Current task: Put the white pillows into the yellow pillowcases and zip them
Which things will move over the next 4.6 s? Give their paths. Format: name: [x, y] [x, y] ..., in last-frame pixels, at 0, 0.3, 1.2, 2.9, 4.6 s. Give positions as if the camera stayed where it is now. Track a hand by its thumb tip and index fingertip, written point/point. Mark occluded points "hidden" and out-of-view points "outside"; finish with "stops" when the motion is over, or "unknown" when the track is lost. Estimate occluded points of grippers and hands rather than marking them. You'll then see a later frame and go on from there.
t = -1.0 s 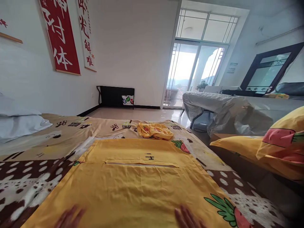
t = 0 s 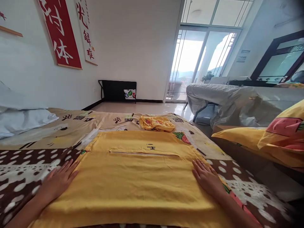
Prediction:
yellow zippered pillowcase with carrot print: [140, 172] [140, 172] [142, 169] [139, 160] [131, 157]
left hand: [72, 173]/[79, 165] [115, 156]/[117, 148] [105, 135]/[103, 134] [145, 166]/[146, 161] [47, 156]/[50, 152]
right hand: [193, 170]/[192, 161] [156, 155]/[155, 149] [178, 135]/[181, 133] unknown

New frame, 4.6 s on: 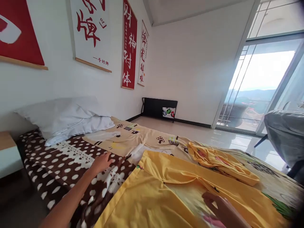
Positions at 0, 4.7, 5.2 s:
yellow zippered pillowcase with carrot print: [183, 199] outside outside
white pillow with dark side band: [59, 113] [256, 191] [248, 211]
left hand: [112, 159]/[113, 155] [201, 179]/[199, 169] [210, 198]/[222, 195]
right hand: [202, 200]/[202, 203] outside [284, 202]/[256, 167]

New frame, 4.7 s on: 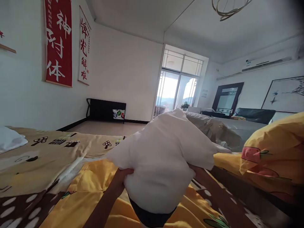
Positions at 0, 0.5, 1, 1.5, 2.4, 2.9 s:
yellow zippered pillowcase with carrot print: [121, 206] [121, 206] [121, 206] [127, 227] [133, 217] [123, 215]
white pillow with dark side band: [161, 161] [156, 179] [161, 176] [162, 171] [188, 136] [165, 172]
left hand: [133, 171]/[133, 163] [137, 183]/[144, 176] [129, 182]/[132, 171] [124, 179]/[125, 183] [123, 189]/[127, 191] [115, 185]/[123, 176]
right hand: [186, 158]/[182, 158] [166, 164]/[157, 148] [167, 191]/[158, 184] [155, 202]/[149, 186] [190, 115]/[187, 114] [144, 156]/[136, 146]

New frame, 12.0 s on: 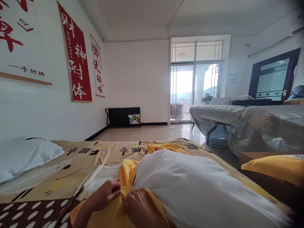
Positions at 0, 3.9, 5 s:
yellow zippered pillowcase with carrot print: [119, 204] [127, 195] [134, 195]
left hand: [121, 190]/[116, 197] [117, 167]/[122, 173] [124, 170]/[130, 171]

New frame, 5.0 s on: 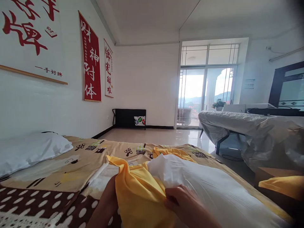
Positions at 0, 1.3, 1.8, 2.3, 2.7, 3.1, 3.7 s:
yellow zippered pillowcase with carrot print: [138, 198] [141, 198] [134, 197] [136, 201] [138, 199] [137, 195] [144, 196]
white pillow with dark side band: [204, 193] [209, 198] [208, 197] [209, 197] [212, 197] [210, 196] [213, 199]
left hand: [130, 171]/[135, 172] [132, 192]/[131, 186] unknown
right hand: [169, 198]/[172, 207] [150, 177]/[149, 181] [141, 188]/[142, 200] [145, 185]/[139, 187] [153, 176]/[148, 181] [146, 189]/[144, 195] [149, 178]/[151, 183]

